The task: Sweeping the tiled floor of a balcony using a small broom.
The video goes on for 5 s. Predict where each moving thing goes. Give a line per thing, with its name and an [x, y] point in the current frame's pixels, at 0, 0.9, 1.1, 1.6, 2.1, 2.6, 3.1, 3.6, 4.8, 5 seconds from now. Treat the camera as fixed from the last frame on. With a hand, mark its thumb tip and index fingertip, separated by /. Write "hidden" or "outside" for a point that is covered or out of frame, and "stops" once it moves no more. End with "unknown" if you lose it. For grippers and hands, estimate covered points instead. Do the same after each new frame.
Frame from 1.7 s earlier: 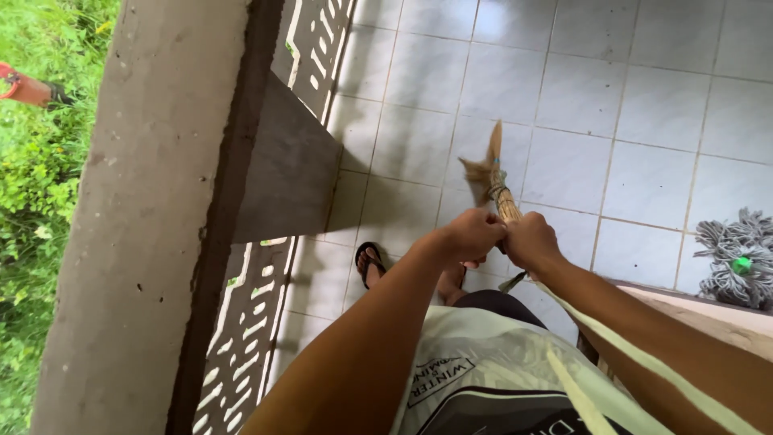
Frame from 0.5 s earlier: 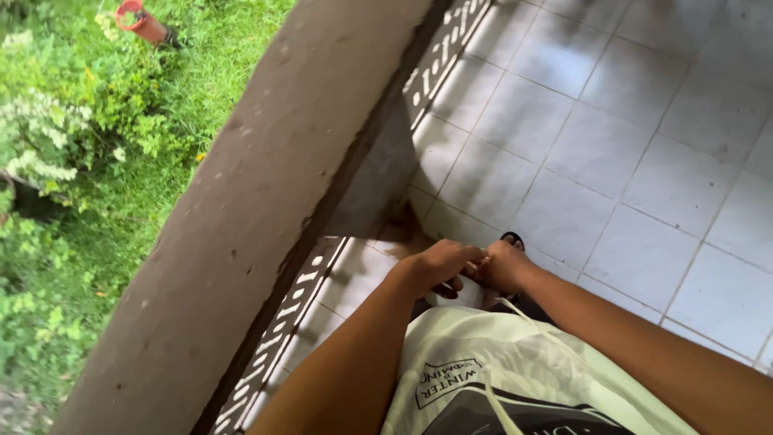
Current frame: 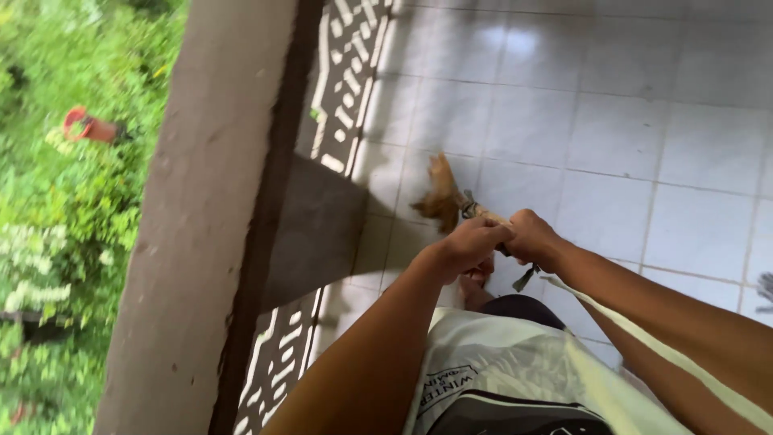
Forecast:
small straw broom: [465, 207] [407, 165] [359, 175] [427, 137] [365, 124] [392, 150] [509, 134] [395, 103] [588, 75] [508, 43]
left hand: [510, 231]/[507, 248] [460, 185]/[461, 208] [401, 179]/[418, 203] [394, 159]/[404, 181] [384, 148]/[397, 166] [385, 169]/[391, 189] [449, 156]/[452, 171] [442, 123]/[447, 142] [603, 89]/[597, 115] [545, 51]/[550, 76]
right hand: [495, 242]/[506, 250] [452, 202]/[453, 209] [401, 195]/[410, 211] [441, 165]/[449, 182] [395, 158]/[406, 171] [417, 171]/[432, 188] [507, 157]/[521, 171] [440, 125]/[447, 139] [600, 111]/[591, 130] [539, 74]/[547, 90]

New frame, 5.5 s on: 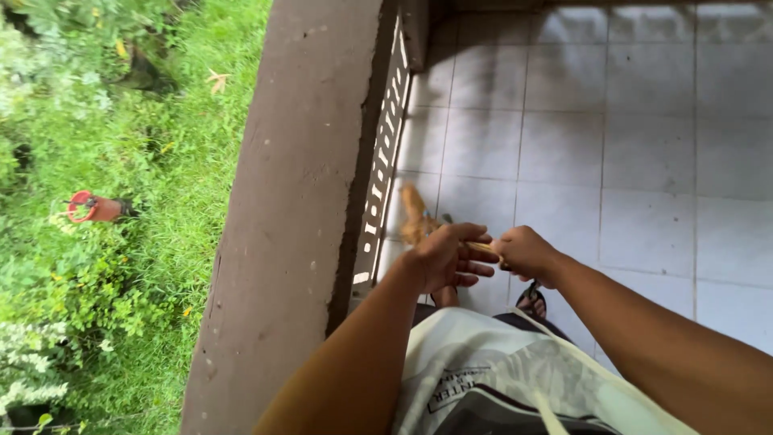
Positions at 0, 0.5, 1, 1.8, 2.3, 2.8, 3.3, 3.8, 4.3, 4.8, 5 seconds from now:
small straw broom: [428, 225] [549, 233] [480, 185] [521, 181] [679, 187] [646, 144] [462, 117] [507, 131] [653, 117] [697, 80] [623, 48]
left hand: [481, 227]/[492, 242] [516, 248]/[511, 259] [491, 210]/[494, 221] [558, 184]/[558, 196] [688, 181]/[669, 194] [645, 168]/[636, 194] [503, 119]/[506, 137] [535, 115]/[538, 143] [681, 124]/[665, 148] [675, 104]/[673, 120] [615, 89]/[609, 107]
right hand: [491, 245]/[500, 259] [559, 263]/[559, 283] [498, 212]/[499, 230] [568, 200]/[572, 218] [694, 222]/[692, 241] [661, 176]/[653, 199] [504, 136]/[515, 156] [552, 147]/[555, 164] [690, 142]/[684, 167] [701, 109]/[700, 123] [648, 77]/[639, 94]

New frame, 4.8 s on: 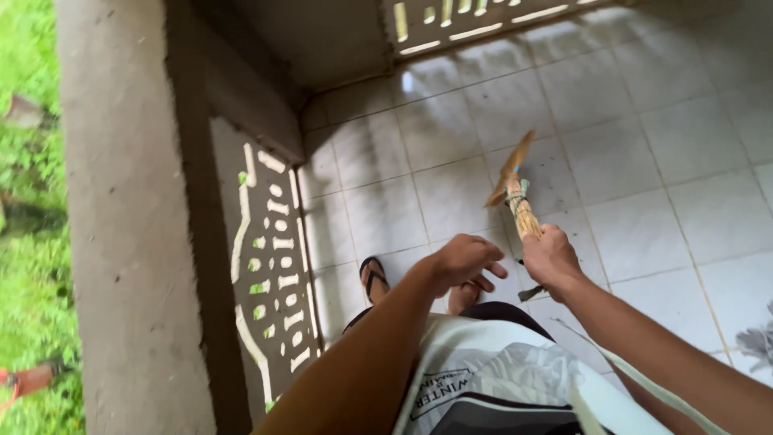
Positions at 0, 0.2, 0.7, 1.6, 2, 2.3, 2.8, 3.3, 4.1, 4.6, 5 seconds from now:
small straw broom: [517, 198] [443, 188] [288, 225] [438, 184] [527, 165] [506, 155] [333, 166] [333, 191] [522, 149] [374, 152] [294, 197]
left hand: [497, 254]/[504, 260] [443, 248]/[446, 260] [330, 227]/[343, 237] [443, 198]/[450, 209] [495, 186]/[497, 198] [486, 187]/[485, 197] [371, 178]/[376, 187] [356, 199]/[365, 197] [484, 182]/[492, 188] [388, 177]/[395, 185] [331, 200]/[340, 206]
right hand: [528, 231]/[535, 235] [471, 218]/[473, 225] [328, 226]/[346, 238] [480, 199]/[485, 213] [544, 189]/[550, 201] [509, 181]/[516, 195] [372, 182]/[381, 194] [369, 195]/[377, 202] [529, 167]/[529, 185] [403, 168]/[409, 179] [337, 192]/[347, 206]

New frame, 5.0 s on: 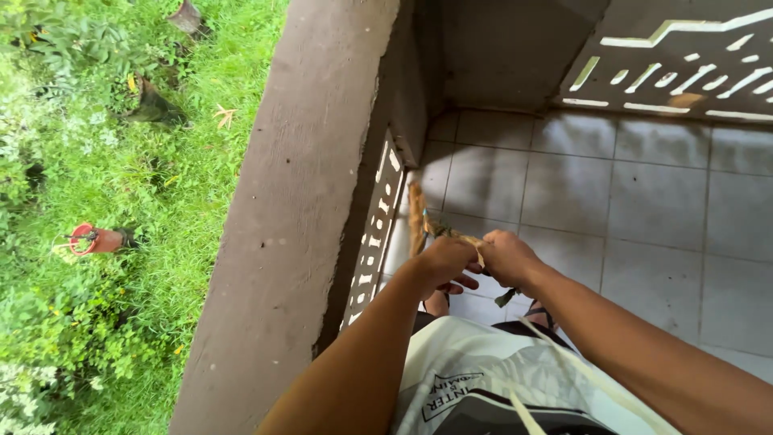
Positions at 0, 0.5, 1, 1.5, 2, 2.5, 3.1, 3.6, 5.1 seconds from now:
small straw broom: [432, 228] [544, 254] [663, 293] [538, 234] [432, 239] [559, 259] [692, 298] [517, 222] [712, 290]
left hand: [475, 253]/[478, 261] [553, 279]/[554, 285] [631, 317]/[629, 328] [564, 286]/[564, 295] [472, 261]/[478, 268] [562, 281]/[563, 285] [626, 294]/[636, 297] [552, 270]/[548, 281] [687, 323]/[687, 333]
right hand: [479, 244]/[481, 260] [584, 292]/[578, 300] [667, 329]/[662, 341] [567, 279]/[567, 283] [484, 260]/[485, 271] [607, 294]/[601, 304] [709, 325]/[695, 344] [553, 261]/[547, 277] [717, 318]/[699, 332]

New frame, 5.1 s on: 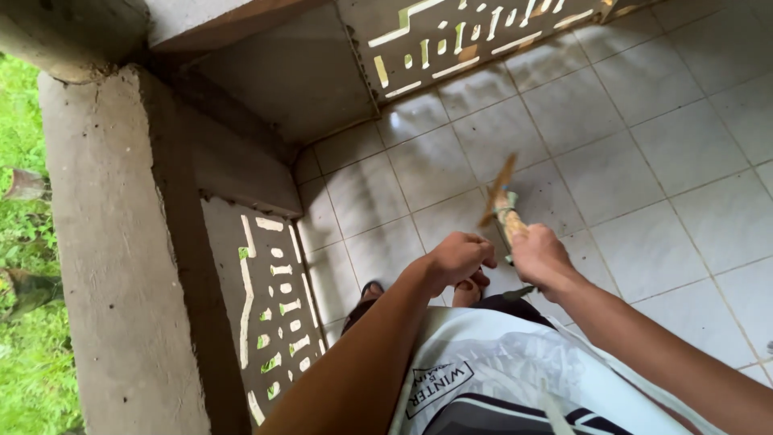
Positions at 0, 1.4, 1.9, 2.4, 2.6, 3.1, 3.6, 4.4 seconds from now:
small straw broom: [505, 211] [312, 224] [436, 177] [488, 161] [430, 155] [286, 211] [376, 211] [463, 172]
left hand: [487, 254]/[496, 260] [330, 227]/[339, 227] [418, 198]/[424, 206] [437, 188]/[443, 196] [415, 193]/[423, 198] [321, 219]/[331, 225] [365, 215]/[377, 218] [419, 204]/[425, 212]
right hand: [516, 233]/[517, 249] [350, 221]/[363, 230] [472, 186]/[478, 198] [497, 184]/[506, 190] [447, 179]/[455, 184] [325, 214]/[334, 224] [413, 216]/[420, 225] [464, 174]/[467, 204]

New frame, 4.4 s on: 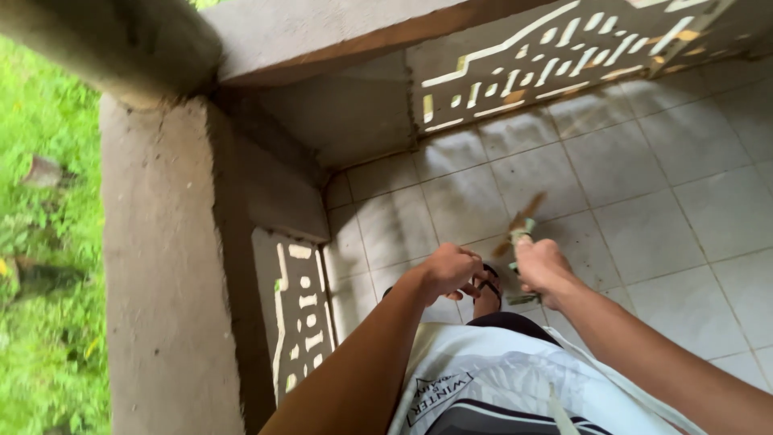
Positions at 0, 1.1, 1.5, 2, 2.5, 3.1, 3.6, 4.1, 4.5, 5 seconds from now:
small straw broom: [521, 234] [448, 248] [561, 230] [453, 200] [315, 218] [412, 176] [537, 160] [443, 148] [326, 188] [418, 161]
left hand: [478, 269]/[483, 277] [443, 279]/[454, 284] [523, 266]/[531, 271] [474, 246]/[482, 249] [359, 213]/[370, 221] [416, 190]/[426, 194] [495, 171]/[503, 178] [438, 181]/[448, 185] [359, 208]/[368, 212] [394, 195]/[404, 195]
right hand: [522, 237]/[521, 268] [494, 268]/[500, 280] [583, 258]/[590, 267] [486, 229]/[492, 224] [352, 206]/[361, 212] [450, 176]/[456, 189] [570, 166]/[579, 173] [472, 162]/[481, 164] [357, 178]/[366, 183] [452, 165]/[458, 181]

